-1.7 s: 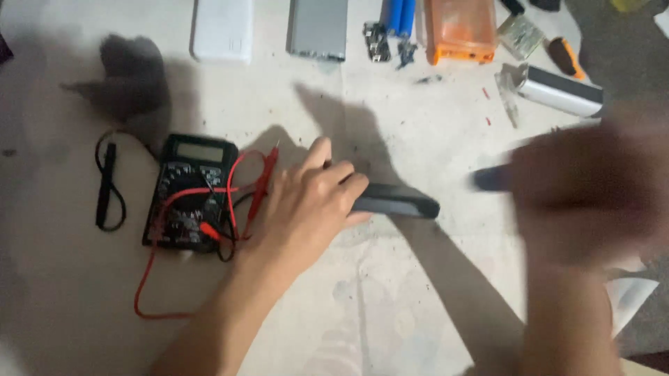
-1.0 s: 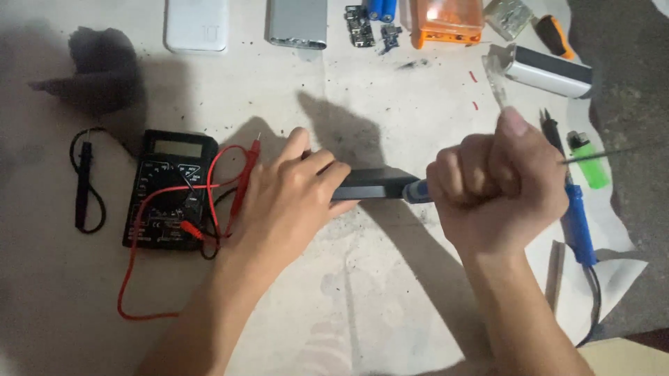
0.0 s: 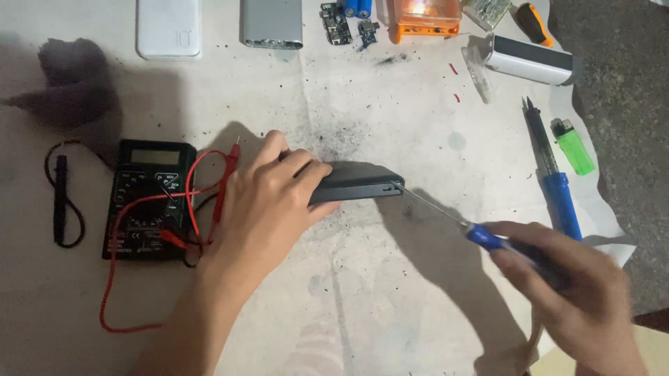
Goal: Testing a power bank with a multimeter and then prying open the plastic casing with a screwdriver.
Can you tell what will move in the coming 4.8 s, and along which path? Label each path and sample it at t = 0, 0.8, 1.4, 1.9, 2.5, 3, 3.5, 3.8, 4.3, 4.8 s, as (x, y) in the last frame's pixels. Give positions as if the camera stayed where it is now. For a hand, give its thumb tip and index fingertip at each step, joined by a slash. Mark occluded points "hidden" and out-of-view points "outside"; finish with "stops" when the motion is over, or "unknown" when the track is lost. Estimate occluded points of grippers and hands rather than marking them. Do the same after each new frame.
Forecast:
black power bank: (339, 183) (339, 181) (336, 190) (327, 193) (328, 190) stops
blue-handled screwdriver: (483, 236) (509, 209) (495, 199) (449, 234) (439, 240) (436, 234) (436, 243) (441, 246) (446, 263) (442, 261)
left hand: (336, 201)/(323, 169) (335, 201)/(322, 170) (333, 215)/(340, 169) (368, 224)/(382, 169) (367, 221)/(382, 165) (370, 219)/(380, 160) (370, 215)/(382, 156) (368, 217)/(380, 157) (369, 216)/(380, 155) (366, 217)/(379, 160)
right hand: (486, 260)/(477, 232) (520, 222)/(513, 207) (525, 189)/(515, 188) (455, 253)/(444, 221) (443, 251)/(440, 221) (436, 251)/(439, 221) (436, 257)/(438, 228) (438, 268)/(438, 235) (435, 278)/(436, 263) (444, 272)/(444, 244)

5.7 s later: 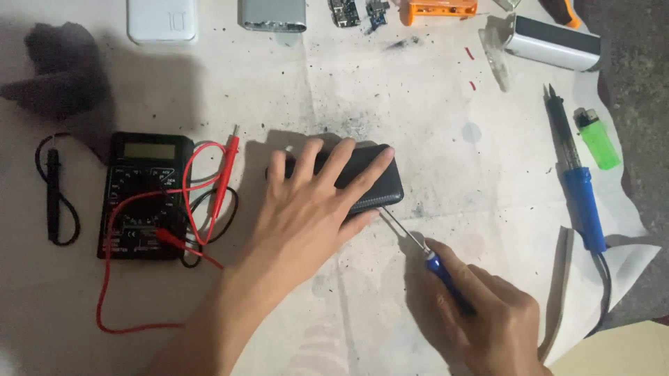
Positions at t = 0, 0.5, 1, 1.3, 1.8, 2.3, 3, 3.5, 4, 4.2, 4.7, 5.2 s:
blue-handled screwdriver: (433, 261) (427, 266) (405, 275) (416, 274) (426, 272) (427, 278) (438, 266) (427, 274) (406, 283) (412, 280) (429, 271) (452, 223)
left hand: (372, 215)/(388, 151) (343, 223)/(353, 150) (333, 218)/(345, 162) (333, 219)/(341, 159) (335, 219)/(342, 159) (332, 220)/(340, 162) (331, 217)/(343, 159) (332, 219)/(342, 160) (330, 220)/(342, 161) (329, 218)/(343, 159) (326, 218)/(340, 162) (334, 221)/(349, 164)
right hand: (428, 283)/(430, 245) (422, 287)/(425, 247) (402, 287)/(403, 253) (416, 292)/(410, 250) (428, 290)/(427, 248) (421, 294)/(424, 251) (435, 290)/(434, 246) (435, 296)/(422, 240) (413, 305)/(404, 252) (412, 302)/(395, 253) (419, 279)/(394, 235) (449, 228)/(447, 274)

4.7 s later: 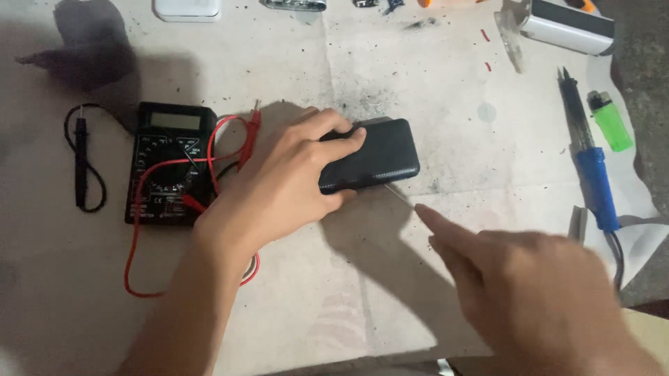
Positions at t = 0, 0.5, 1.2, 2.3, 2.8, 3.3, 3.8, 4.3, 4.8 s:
blue-handled screwdriver: (450, 238) (474, 188) (446, 239) (432, 241) (410, 246) (409, 233) (409, 242) (414, 246) (416, 243)
left hand: (346, 189)/(361, 135) (355, 191)/(371, 135) (350, 189)/(366, 133) (352, 194)/(364, 131) (350, 190)/(363, 132) (353, 192)/(364, 133) (357, 192)/(364, 131) (337, 205)/(338, 122) (329, 196)/(342, 138)
right hand: (439, 245)/(414, 205) (471, 192)/(468, 238) (436, 253)/(408, 214) (422, 253)/(402, 201) (414, 253)/(403, 219) (408, 253)/(392, 213) (412, 257)/(400, 220) (408, 263)/(402, 226) (410, 261)/(401, 216)

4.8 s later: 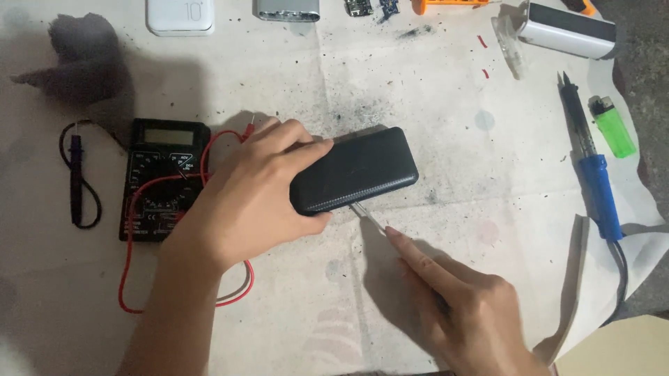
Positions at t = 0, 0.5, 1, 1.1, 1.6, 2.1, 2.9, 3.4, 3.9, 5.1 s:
blue-handled screwdriver: (412, 259) (405, 259) (453, 242) (457, 237) (439, 246) (459, 235) (430, 251) (426, 248) (437, 247) (442, 239)
left hand: (324, 210)/(337, 152) (331, 214)/(332, 150) (334, 223)/(328, 145) (337, 224)/(329, 146) (336, 226)/(328, 148) (337, 225)/(327, 143) (336, 223)/(325, 150) (335, 223)/(325, 147) (333, 220)/(323, 145) (331, 221)/(325, 156)
right hand: (406, 277)/(397, 231) (397, 274)/(379, 232) (443, 263)/(429, 224) (451, 253)/(440, 219) (434, 250)/(432, 213) (457, 242)/(445, 203) (435, 252)/(422, 211) (426, 255)/(409, 215) (429, 257)/(419, 216) (429, 236)/(406, 211)

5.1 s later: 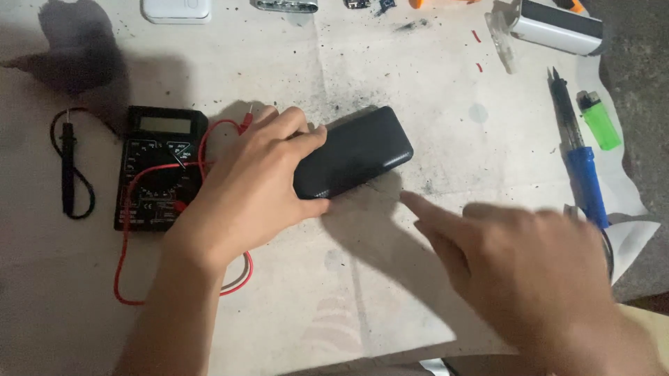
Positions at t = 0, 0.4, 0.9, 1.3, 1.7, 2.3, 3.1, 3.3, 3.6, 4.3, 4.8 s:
black power bank: (351, 154) (352, 154) (355, 155) (353, 155) (353, 154) (355, 156) (372, 151) (370, 146) (371, 149) (372, 154) (375, 149)
blue-handled screwdriver: (439, 225) (419, 245) (426, 241) (411, 248) (464, 215) (446, 204) (452, 218) (446, 219) (455, 230) (452, 231) (450, 212)
left hand: (330, 209)/(323, 146) (328, 206)/(323, 140) (326, 205)/(322, 143) (334, 207)/(325, 136) (332, 206)/(325, 144) (333, 205)/(323, 139) (379, 204)/(346, 122) (382, 200)/(347, 124) (381, 204)/(347, 126) stops
right hand: (426, 222)/(404, 198) (406, 264)/(387, 208) (405, 248)/(382, 203) (405, 247)/(391, 211) (452, 221)/(446, 185) (428, 209)/(426, 190) (442, 225)/(438, 193) (440, 236)/(437, 210) (432, 242)/(429, 202) (423, 246)/(424, 199) (431, 224)/(425, 197)

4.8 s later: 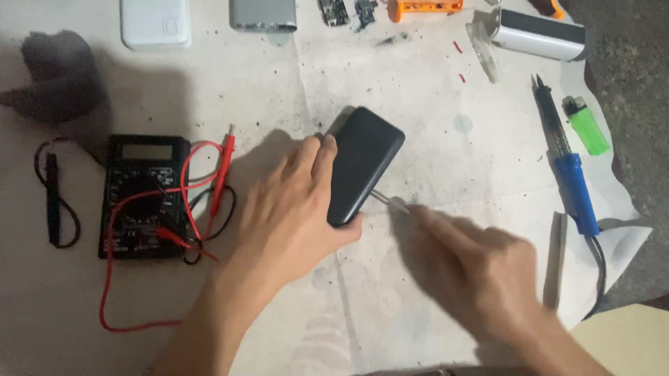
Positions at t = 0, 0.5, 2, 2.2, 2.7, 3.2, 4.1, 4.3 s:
blue-handled screwdriver: (434, 230) (425, 256) (429, 256) (411, 276) (422, 277) (419, 249) (417, 261) (404, 276)
left hand: (363, 224)/(332, 145) (364, 223)/(333, 146) (345, 246)/(333, 141) (346, 247)/(335, 143) (346, 246)/(328, 142) (353, 247)/(327, 141) (327, 246)/(330, 150) (335, 246)/(325, 148)
right hand: (415, 243)/(408, 215) (396, 255)/(393, 216) (423, 268)/(414, 232) (399, 290)/(393, 250) (417, 288)/(397, 248) (456, 284)/(414, 241) (401, 275)/(383, 242) (394, 288)/(372, 252)

